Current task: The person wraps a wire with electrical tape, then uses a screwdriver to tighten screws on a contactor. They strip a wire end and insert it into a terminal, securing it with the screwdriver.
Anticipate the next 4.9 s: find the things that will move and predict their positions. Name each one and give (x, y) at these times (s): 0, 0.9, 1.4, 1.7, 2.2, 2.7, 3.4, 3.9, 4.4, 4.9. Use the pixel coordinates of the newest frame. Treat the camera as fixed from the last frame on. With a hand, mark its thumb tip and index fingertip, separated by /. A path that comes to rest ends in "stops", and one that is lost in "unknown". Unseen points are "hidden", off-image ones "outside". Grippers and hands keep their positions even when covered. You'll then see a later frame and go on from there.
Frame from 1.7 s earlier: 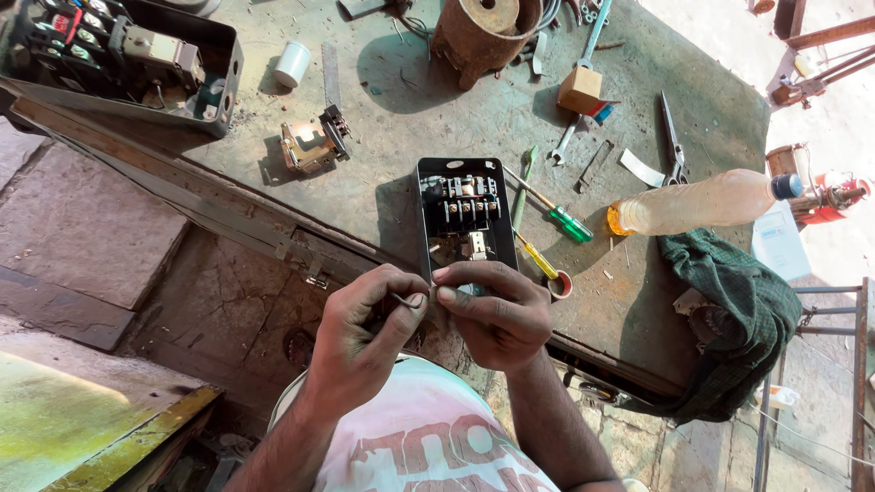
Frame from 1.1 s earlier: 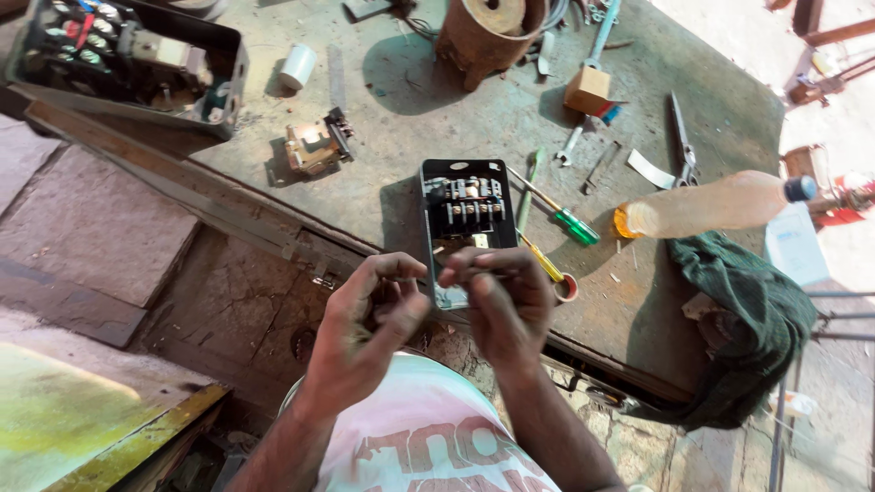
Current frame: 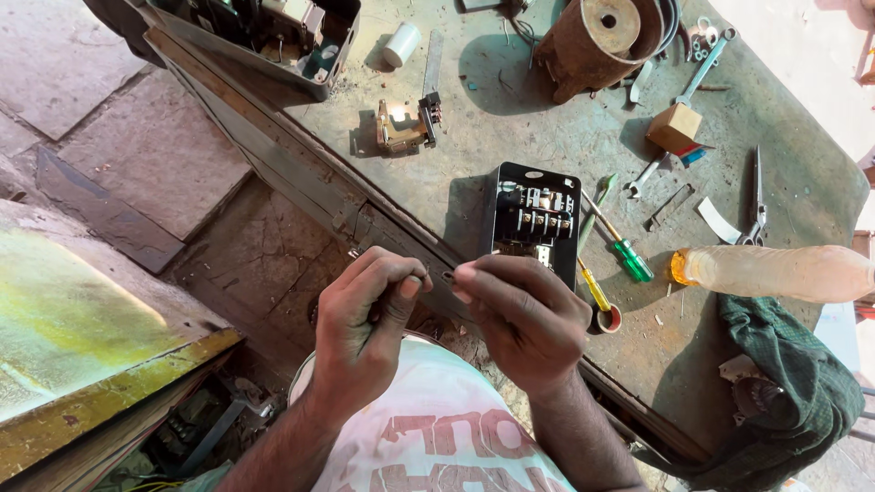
short grey insulated wire: (414, 284) (421, 280) (405, 345) (405, 352) (407, 360) (412, 364) (407, 369) (404, 370) (404, 364) (404, 297)
folded scrap of sandpaper: (450, 277) (440, 272) (435, 269) (436, 272) (432, 287) (436, 299) (463, 298) (450, 305) (445, 302) (476, 291)
left hand: (417, 280)/(422, 281) (419, 275)/(422, 276) (408, 280)/(421, 302) (406, 281)/(413, 311) (404, 292)/(407, 326) (405, 297)/(409, 328) (406, 309)/(417, 325) (406, 314)/(419, 323) (409, 312)/(420, 320) (421, 298)/(405, 272)
right hand: (463, 281)/(465, 267) (446, 280)/(450, 268) (448, 271)/(446, 266) (454, 269)/(449, 268) (443, 285)/(447, 279) (437, 304)/(447, 297) (471, 304)/(479, 287) (462, 304)/(459, 301) (460, 303)/(456, 299) (480, 296)/(485, 281)

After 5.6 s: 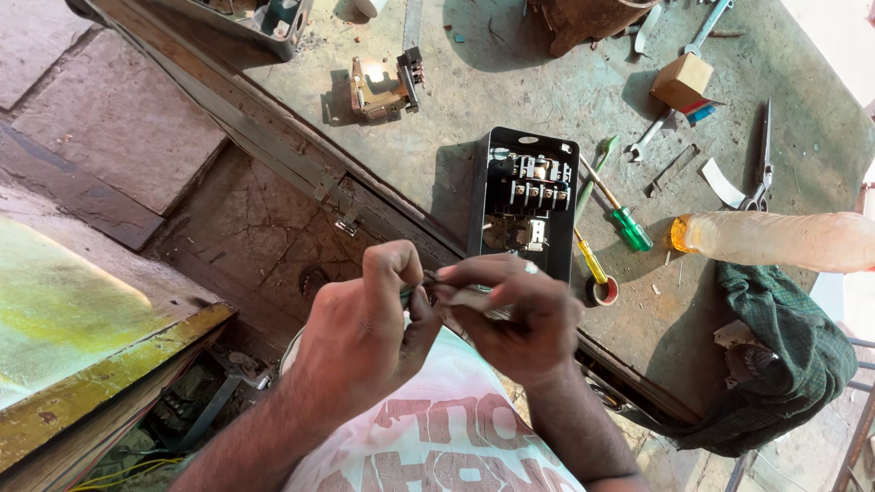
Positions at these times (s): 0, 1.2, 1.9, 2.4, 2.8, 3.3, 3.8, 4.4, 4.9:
short grey insulated wire: (409, 291) (426, 291) (416, 295) (409, 299) (398, 313) (377, 357) (366, 361) (360, 357) (361, 349)
folded scrap of sandpaper: (468, 298) (474, 291) (462, 311) (471, 307) (467, 311) (495, 293) (415, 281) (417, 279) (425, 273)
left hand: (426, 291)/(402, 272) (426, 301)/(409, 281) (430, 310)/(412, 285) (419, 303)/(396, 285) (414, 299)/(393, 291) (367, 282)/(393, 270) (382, 290)/(399, 290) stops
right hand: (447, 303)/(492, 291) (453, 289)/(509, 274) (434, 314)/(481, 295) (441, 303)/(503, 291) (439, 313)/(492, 306) (478, 296)/(548, 282) (420, 296)/(434, 286) (417, 294)/(436, 281) (426, 282)/(444, 271)

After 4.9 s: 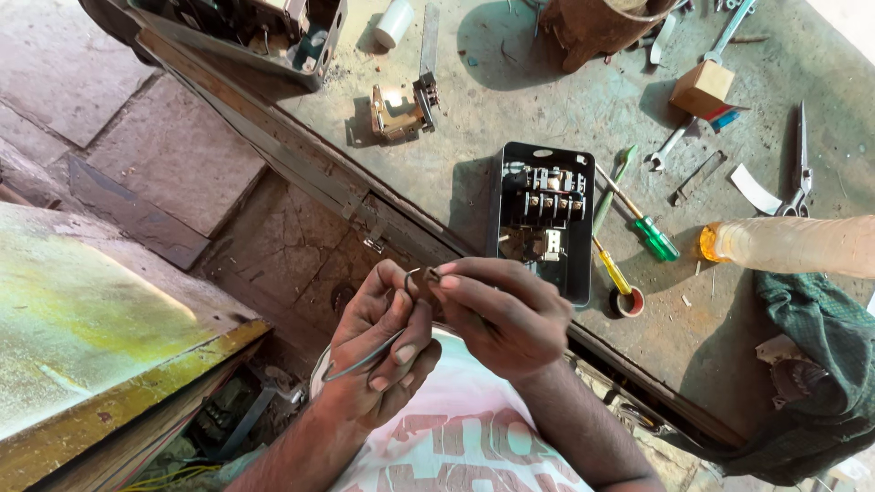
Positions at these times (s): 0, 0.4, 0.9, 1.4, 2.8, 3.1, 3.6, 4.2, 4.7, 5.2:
short grey insulated wire: (375, 351) (384, 355) (379, 286) (401, 308) (379, 274) (379, 271) (372, 307) (372, 315) (351, 309) (348, 307)
folded scrap of sandpaper: (432, 277) (425, 277) (476, 301) (482, 312) (459, 298) (481, 305) (468, 307) (447, 304) hidden hidden
left hand: (393, 291)/(406, 290) (400, 294)/(411, 293) (362, 247)/(357, 236) (374, 274)/(367, 265) (410, 293)/(417, 284) (411, 294)/(408, 288) (425, 312)/(430, 291) (430, 328)/(439, 310) (411, 317)/(423, 299) (405, 317)/(415, 306)
right hand: (434, 287)/(449, 275) (435, 289)/(444, 277) (483, 309)/(493, 302) (452, 304)/(464, 289) (463, 310)/(471, 281) (467, 306)/(480, 285) (461, 312)/(472, 294) (454, 315)/(459, 302) (462, 323)/(467, 307) (466, 317)/(469, 300)

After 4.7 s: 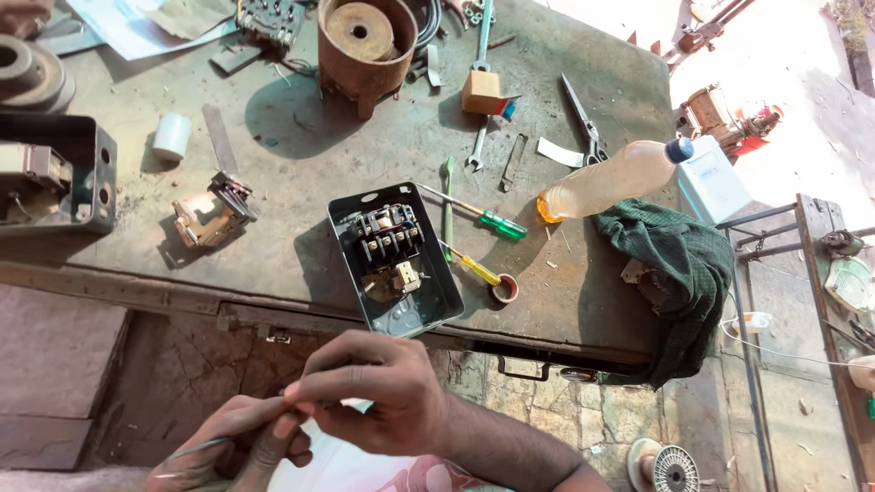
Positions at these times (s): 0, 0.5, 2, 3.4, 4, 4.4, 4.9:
short grey insulated wire: (212, 441) (219, 437) (235, 423) (282, 371) (311, 386) (321, 375) (304, 415)
left hand: (286, 414)/(293, 390) (289, 414)/(297, 397) (293, 402)/(301, 389) (295, 378)/(259, 326) (325, 393)/(305, 372) (331, 397)/(348, 378) (300, 408)/(313, 371)
right hand: (310, 406)/(297, 393) (314, 398)/(303, 383) (314, 397)/(303, 386) (328, 394)/(327, 380) (345, 360)/(343, 352) (344, 353)/(342, 345) (341, 362)/(335, 321)

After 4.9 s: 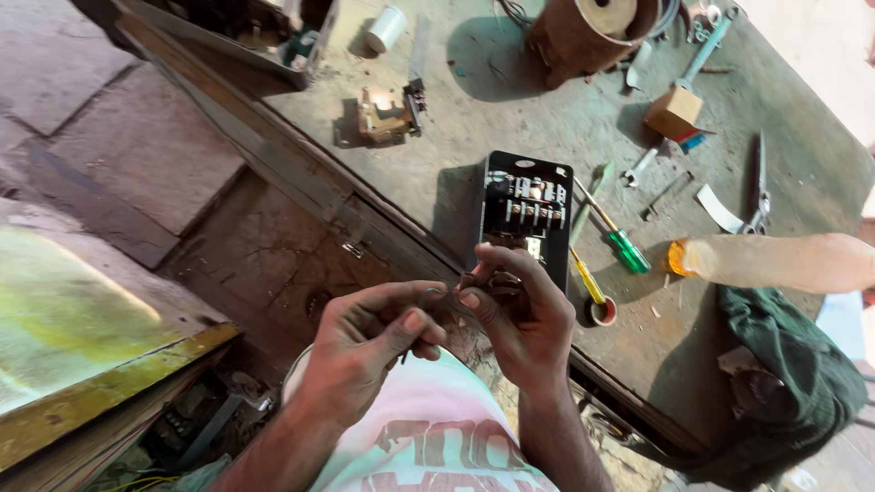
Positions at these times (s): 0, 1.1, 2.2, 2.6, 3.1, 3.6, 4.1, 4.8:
short grey insulated wire: (416, 325) (429, 306) (432, 315) (421, 302) (398, 311) (397, 318) (396, 317) (399, 312)
folded scrap of sandpaper: (485, 284) (457, 300) (448, 308) (462, 300) (461, 305) (464, 305) (467, 305) (454, 310)
left hand: (418, 317)/(435, 292) (428, 329)/(431, 286) (430, 341)/(430, 294) (424, 330)/(425, 279) (433, 338)/(436, 300) (431, 339)/(435, 304) (424, 337)/(427, 302) (425, 338)/(426, 310)
right hand: (467, 297)/(481, 258) (453, 295)/(464, 283) (450, 302)/(457, 291) (466, 300)/(469, 281) (459, 308)/(462, 288) (444, 309)/(449, 298) (461, 308)/(470, 295) (454, 310)/(463, 297)

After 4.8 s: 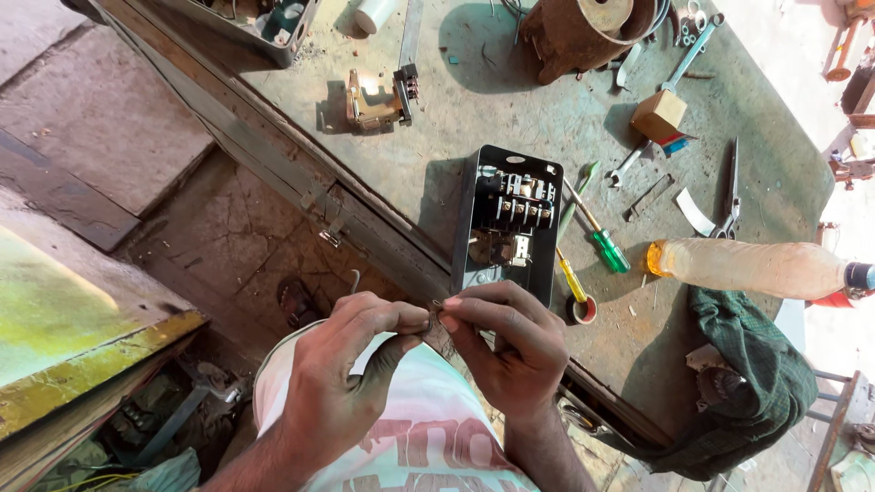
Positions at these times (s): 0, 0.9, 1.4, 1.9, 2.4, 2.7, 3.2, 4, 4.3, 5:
short grey insulated wire: (390, 314) (365, 310) (367, 316) (328, 295) (345, 299) (385, 272) (466, 279) hidden hidden (431, 252)
folded scrap of sandpaper: (439, 307) (455, 319) (444, 320) (430, 296) (476, 98) stops
left hand: (417, 342)/(419, 314) (433, 379)/(441, 366) (434, 381)/(438, 374) (377, 349)/(387, 353) (377, 357)/(386, 350) (379, 336)/(396, 323) (450, 254)/(461, 226) (448, 198)/(448, 189) (436, 202)/(435, 198) (436, 224)/(433, 220)
right hand: (447, 313)/(458, 301) (465, 330)/(475, 314) (450, 339)/(462, 324) (418, 301)/(422, 279) (413, 315)/(396, 303) (407, 329)/(416, 319) (476, 331)/(483, 322) (501, 316)/(502, 299) (505, 302)/(503, 286) (409, 305)/(419, 286)

